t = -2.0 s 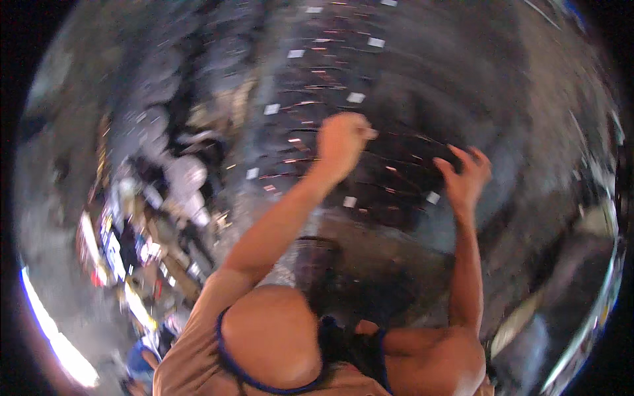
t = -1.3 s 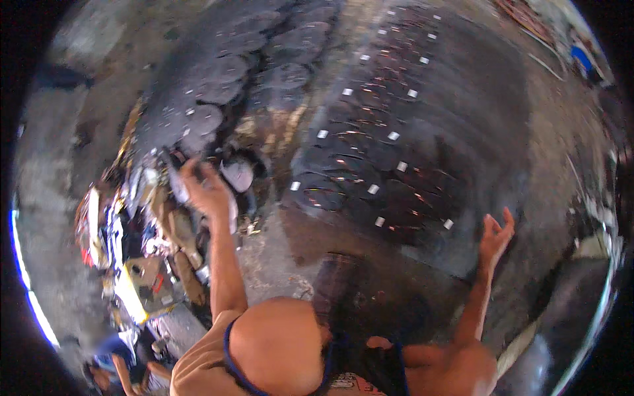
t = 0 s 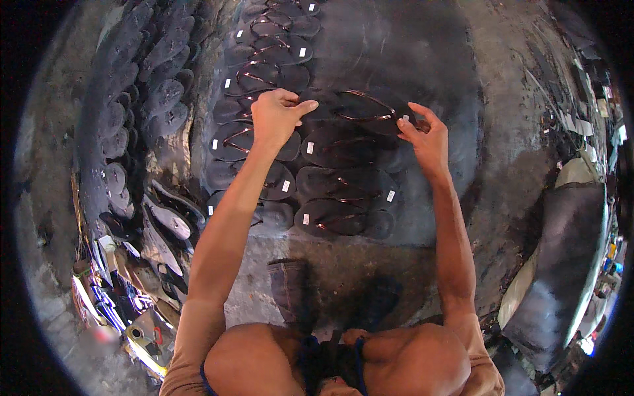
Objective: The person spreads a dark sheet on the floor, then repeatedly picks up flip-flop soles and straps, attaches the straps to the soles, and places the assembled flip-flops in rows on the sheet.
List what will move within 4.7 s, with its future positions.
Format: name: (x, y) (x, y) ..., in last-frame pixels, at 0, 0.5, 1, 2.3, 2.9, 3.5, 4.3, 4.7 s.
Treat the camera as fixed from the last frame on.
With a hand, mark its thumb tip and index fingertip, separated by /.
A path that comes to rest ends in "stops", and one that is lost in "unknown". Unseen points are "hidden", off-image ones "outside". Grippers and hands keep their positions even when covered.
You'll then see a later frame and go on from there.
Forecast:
black flip-flop with bronze strap: (362, 109) (354, 114) stops
black flip-flop with bronze strap: (168, 119) (168, 119) (168, 119) (159, 106) (291, 101) (364, 80) (357, 79) (357, 79)
left hand: (314, 103)/(293, 98) (313, 113)/(297, 114) (312, 123)/(303, 113) (172, 98)/(147, 97) (206, 100)/(213, 83) (318, 79)/(306, 74) (280, 90)/(266, 76) (186, 213)/(151, 198)
right hand: (400, 119)/(406, 103) (395, 122)/(401, 106) (408, 124)/(424, 102) (447, 187)/(461, 172) (374, 110)/(366, 83) (396, 88)/(402, 76) (432, 96)/(459, 80) (492, 206)/(506, 194)

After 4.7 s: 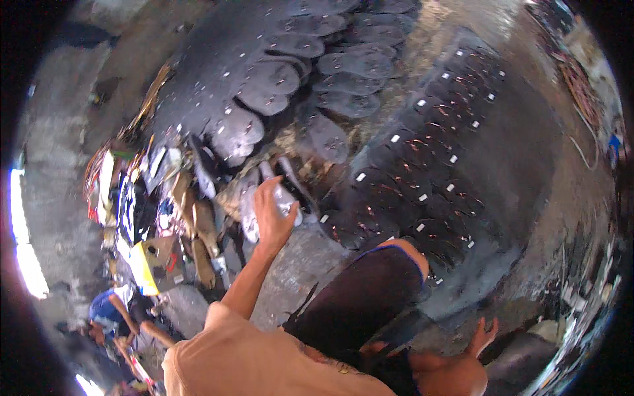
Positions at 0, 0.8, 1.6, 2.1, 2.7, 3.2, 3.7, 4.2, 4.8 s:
black flip-flop with bronze strap: hidden (400, 112) (493, 161) (469, 185) (467, 188) (476, 185) stops
black flip-flop with bronze strap: hidden hidden hidden hidden hidden hidden (346, 142) (501, 144) (490, 167)
left hand: (297, 208)/(278, 178) (393, 99)/(392, 82) (475, 153)/(466, 150) (450, 168)/(443, 161) (445, 168)/(443, 157) (299, 149)/(303, 128) (335, 129)/(335, 109) (481, 120)/(479, 111) (467, 147)/(465, 136)
right hand: (482, 319)/(494, 315) (517, 207)/(521, 198) (512, 178)/(510, 170) (485, 207)/(490, 200) (494, 211)/(513, 205) (517, 210)/(532, 207) (512, 209)/(519, 204) (522, 165)/(515, 156) (504, 184)/(508, 181)

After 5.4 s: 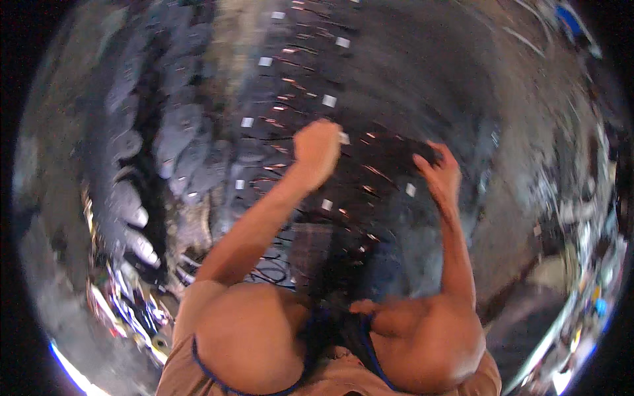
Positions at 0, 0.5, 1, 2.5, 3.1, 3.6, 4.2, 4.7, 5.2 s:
black flip-flop with bronze strap: (178, 134) (178, 134) (179, 105) (390, 102) (388, 111) (383, 112) (388, 109) stops
black flip-flop with bronze strap: (184, 156) (184, 156) (184, 156) (184, 156) (184, 156) (184, 156) (336, 110) (407, 70) (397, 83)
left hand: (337, 137)/(333, 137) (182, 148)/(157, 130) (163, 138)/(154, 138) (332, 108)/(325, 69) (345, 99)/(332, 92) (349, 105)/(337, 99) (344, 94)/(335, 62) (361, 53)/(352, 44) (355, 75)/(346, 68)
right hand: (419, 157)/(430, 143) (474, 177)/(495, 170) (456, 169)/(476, 154) (446, 109)/(441, 93) (421, 123)/(429, 111) (421, 130)/(443, 116) (428, 163)/(435, 133) (443, 84)/(441, 77) (425, 94)/(434, 84)

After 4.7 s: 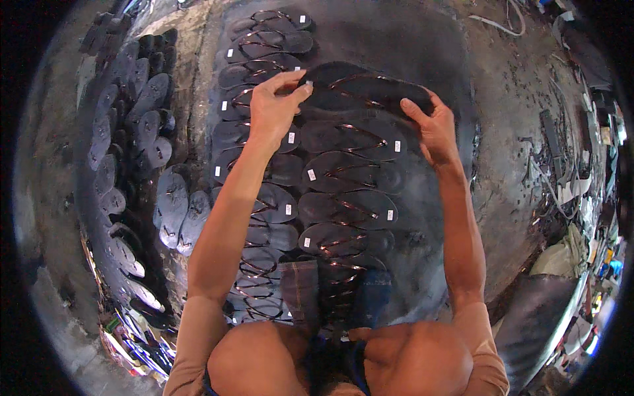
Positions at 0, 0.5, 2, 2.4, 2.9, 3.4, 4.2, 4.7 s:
black flip-flop with bronze strap: (367, 91) (361, 103) (355, 103) stops
black flip-flop with bronze strap: (172, 208) (172, 208) (314, 226) (343, 83) (356, 79) (356, 77) stops
black flip-flop with bronze strap: (194, 221) (194, 221) (194, 221) (194, 221) (194, 221) (194, 221) (264, 177) (346, 147)
left hand: (311, 87)/(303, 78) (316, 107)/(306, 101) (272, 268)/(273, 246) (299, 84)/(289, 75) (314, 74)/(302, 71) (317, 77)/(310, 72) (235, 144)/(228, 132) (293, 180)/(305, 144)
right hand: (405, 100)/(404, 90) (392, 111)/(401, 96) (351, 225)/(345, 203) (402, 91)/(403, 81) (397, 77)/(402, 68) (400, 83)/(407, 71) (319, 239)/(307, 205) (403, 138)/(394, 133)

